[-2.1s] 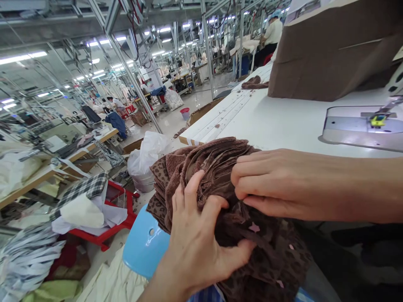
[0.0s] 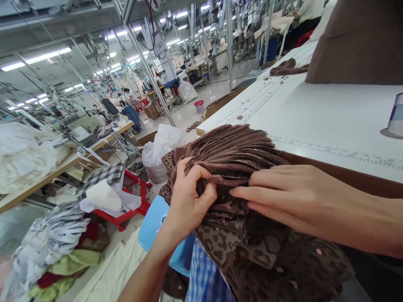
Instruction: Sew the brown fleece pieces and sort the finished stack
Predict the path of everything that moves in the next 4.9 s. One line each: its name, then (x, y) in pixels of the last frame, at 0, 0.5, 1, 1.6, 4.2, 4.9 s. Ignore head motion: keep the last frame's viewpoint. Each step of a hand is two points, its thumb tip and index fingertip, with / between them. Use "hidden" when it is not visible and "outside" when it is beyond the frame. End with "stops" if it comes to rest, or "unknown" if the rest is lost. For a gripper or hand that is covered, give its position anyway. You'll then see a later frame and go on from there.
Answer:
stack of brown leopard-print fleece pieces: (246, 206) (246, 208) (244, 208) (241, 204) (240, 204) (237, 205)
left hand: (209, 179)/(209, 185) (210, 181)/(210, 185) (214, 198)/(222, 192) (219, 180)/(214, 181) (221, 201)/(229, 170) (221, 185)/(230, 155)
right hand: (254, 196)/(234, 197) (245, 209)/(230, 207) (240, 195)/(243, 210) (254, 198)/(241, 201) (262, 206)/(252, 220) (247, 236)/(231, 247)

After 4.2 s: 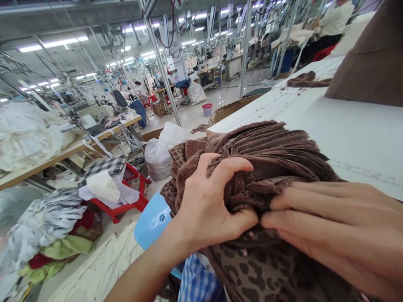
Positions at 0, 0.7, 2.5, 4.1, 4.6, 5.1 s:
stack of brown leopard-print fleece pieces: (261, 210) (256, 210) (251, 216) (256, 210) (250, 199) (247, 209)
left hand: (238, 205)/(253, 174) (238, 188)/(251, 158) (240, 194)/(237, 154) (241, 206)/(245, 155) (232, 184)/(227, 152) (218, 174)/(209, 150)
right hand: (288, 215)/(274, 229) (268, 245)/(246, 253) (283, 220)/(260, 215) (242, 182)/(245, 196) unknown

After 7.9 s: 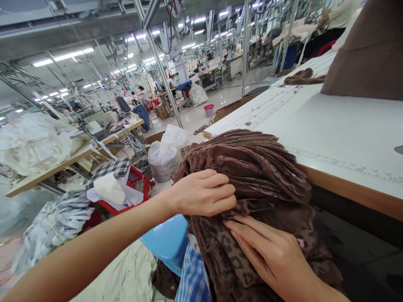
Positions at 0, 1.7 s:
left hand: (232, 203)/(227, 201) (223, 192)/(228, 195)
right hand: (243, 230)/(225, 224) (242, 226)/(235, 222)

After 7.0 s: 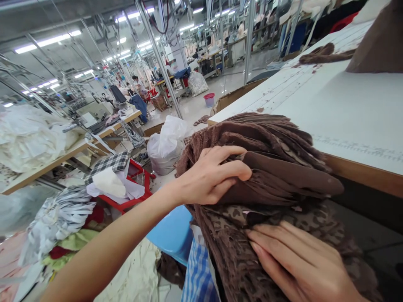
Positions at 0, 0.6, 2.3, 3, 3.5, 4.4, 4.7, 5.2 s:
stack of brown leopard-print fleece pieces: (261, 200) (273, 208) (264, 207) (263, 206) (265, 202) (267, 200) (276, 204) (271, 201)
left hand: (232, 179)/(244, 183) (245, 236)/(234, 199) (221, 193)/(232, 190) (208, 179)/(216, 177) (223, 192)/(235, 193) (240, 199)/(238, 202) (242, 202)/(240, 208) (250, 214)/(240, 209)
right hand: (263, 238)/(249, 237) (274, 241)/(251, 221) (254, 248)/(235, 236) (256, 260)/(239, 241) unknown

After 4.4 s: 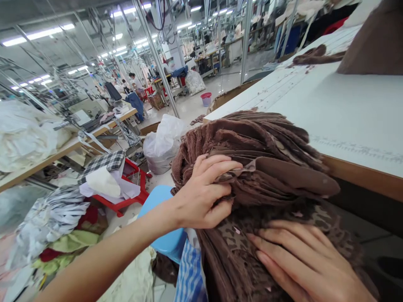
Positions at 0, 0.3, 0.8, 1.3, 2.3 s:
stack of brown leopard-print fleece pieces: (257, 200) (266, 204) (260, 202) (258, 203) (254, 199)
left hand: (231, 199)/(229, 202) (233, 203)/(231, 208) (239, 215)/(231, 210) (243, 227)/(228, 208) (217, 194)/(231, 212)
right hand: (270, 255)/(254, 244) (297, 268)/(262, 255) (264, 211)/(260, 211) (259, 199)/(259, 205) (251, 232)/(242, 226)

